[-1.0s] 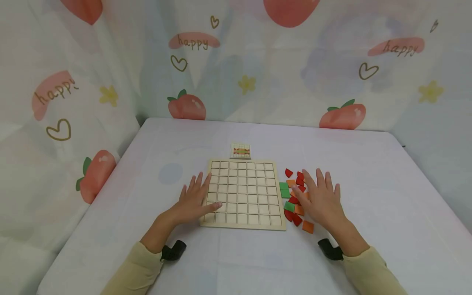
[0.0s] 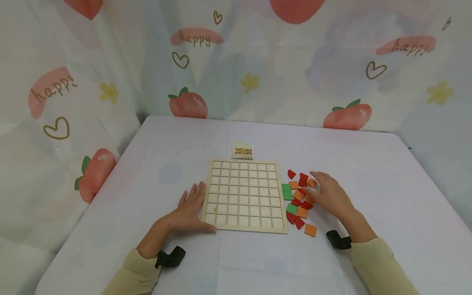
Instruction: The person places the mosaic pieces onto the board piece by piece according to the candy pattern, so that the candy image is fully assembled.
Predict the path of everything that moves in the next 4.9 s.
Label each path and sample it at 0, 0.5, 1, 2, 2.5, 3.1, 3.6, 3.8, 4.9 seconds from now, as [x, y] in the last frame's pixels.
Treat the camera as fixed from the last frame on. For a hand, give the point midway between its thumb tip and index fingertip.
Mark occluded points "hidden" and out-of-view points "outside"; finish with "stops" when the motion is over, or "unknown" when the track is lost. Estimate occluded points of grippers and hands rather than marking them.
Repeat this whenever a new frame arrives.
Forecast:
orange square tile: [311, 183] [311, 183] [310, 182] [298, 177] [285, 184] [276, 191] stops
right hand: [315, 182] [316, 184] [315, 184] [301, 182] [290, 187] [281, 194] stops

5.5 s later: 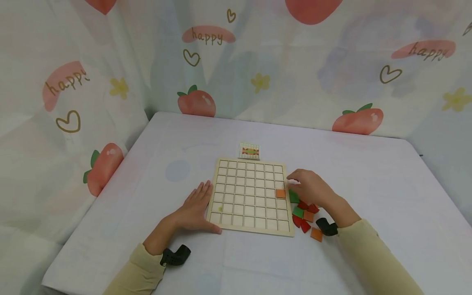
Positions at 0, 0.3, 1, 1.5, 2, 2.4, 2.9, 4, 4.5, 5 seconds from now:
red quarter-circle tile: [311, 179] [311, 179] [311, 179] [311, 179] [311, 179] [311, 181] [312, 179] [293, 180] [286, 184] [282, 185]
right hand: [295, 184] [299, 180] [310, 177] [315, 179] [316, 181] [317, 181] [318, 181] [298, 183] [293, 186] [288, 187]

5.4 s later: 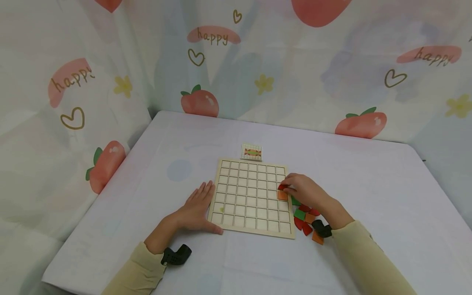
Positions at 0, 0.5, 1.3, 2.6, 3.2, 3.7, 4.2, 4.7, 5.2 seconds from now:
right hand: [290, 189] [290, 190] [289, 189] [298, 186] [304, 182] stops

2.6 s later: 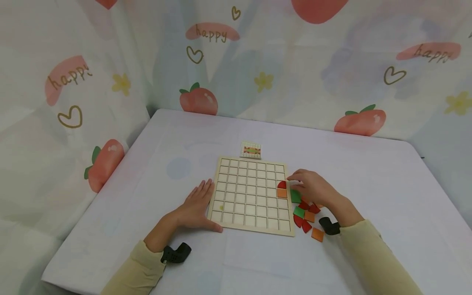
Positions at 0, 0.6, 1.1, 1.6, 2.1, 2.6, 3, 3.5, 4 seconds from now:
red quarter-circle tile: hidden [300, 178] [300, 177] [300, 176] [301, 176] [301, 177] [299, 177] [296, 182] [295, 187]
right hand: [297, 184] [303, 180] [305, 180] [306, 179] [305, 179] [305, 178] [305, 180] [302, 185] [300, 189]

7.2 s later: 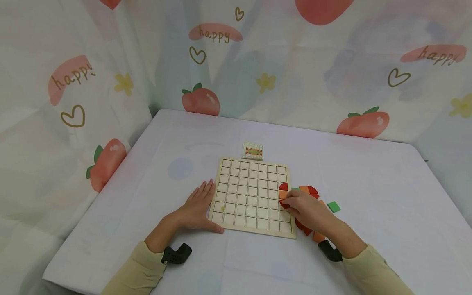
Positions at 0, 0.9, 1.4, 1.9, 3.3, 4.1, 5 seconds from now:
green square tile: [295, 189] [295, 189] [295, 189] [296, 191] [296, 191] [283, 190] [274, 194]
right hand: [292, 208] [303, 199] [305, 196] [303, 193] [302, 192] [289, 193] [281, 196]

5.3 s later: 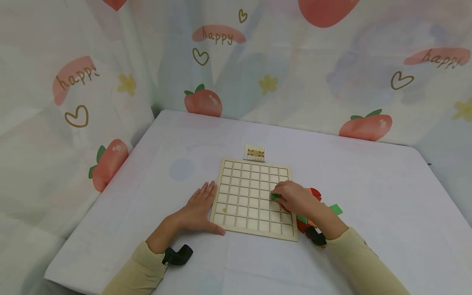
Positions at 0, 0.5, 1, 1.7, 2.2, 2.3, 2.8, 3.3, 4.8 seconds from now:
red quarter-circle tile: [301, 226] [301, 226] [301, 226] [301, 226] [301, 226] [301, 226] [301, 226] [301, 224] [305, 216]
right hand: [282, 199] [281, 199] [286, 199] [298, 203] [304, 207] [305, 207] [306, 215] [306, 226] [311, 219]

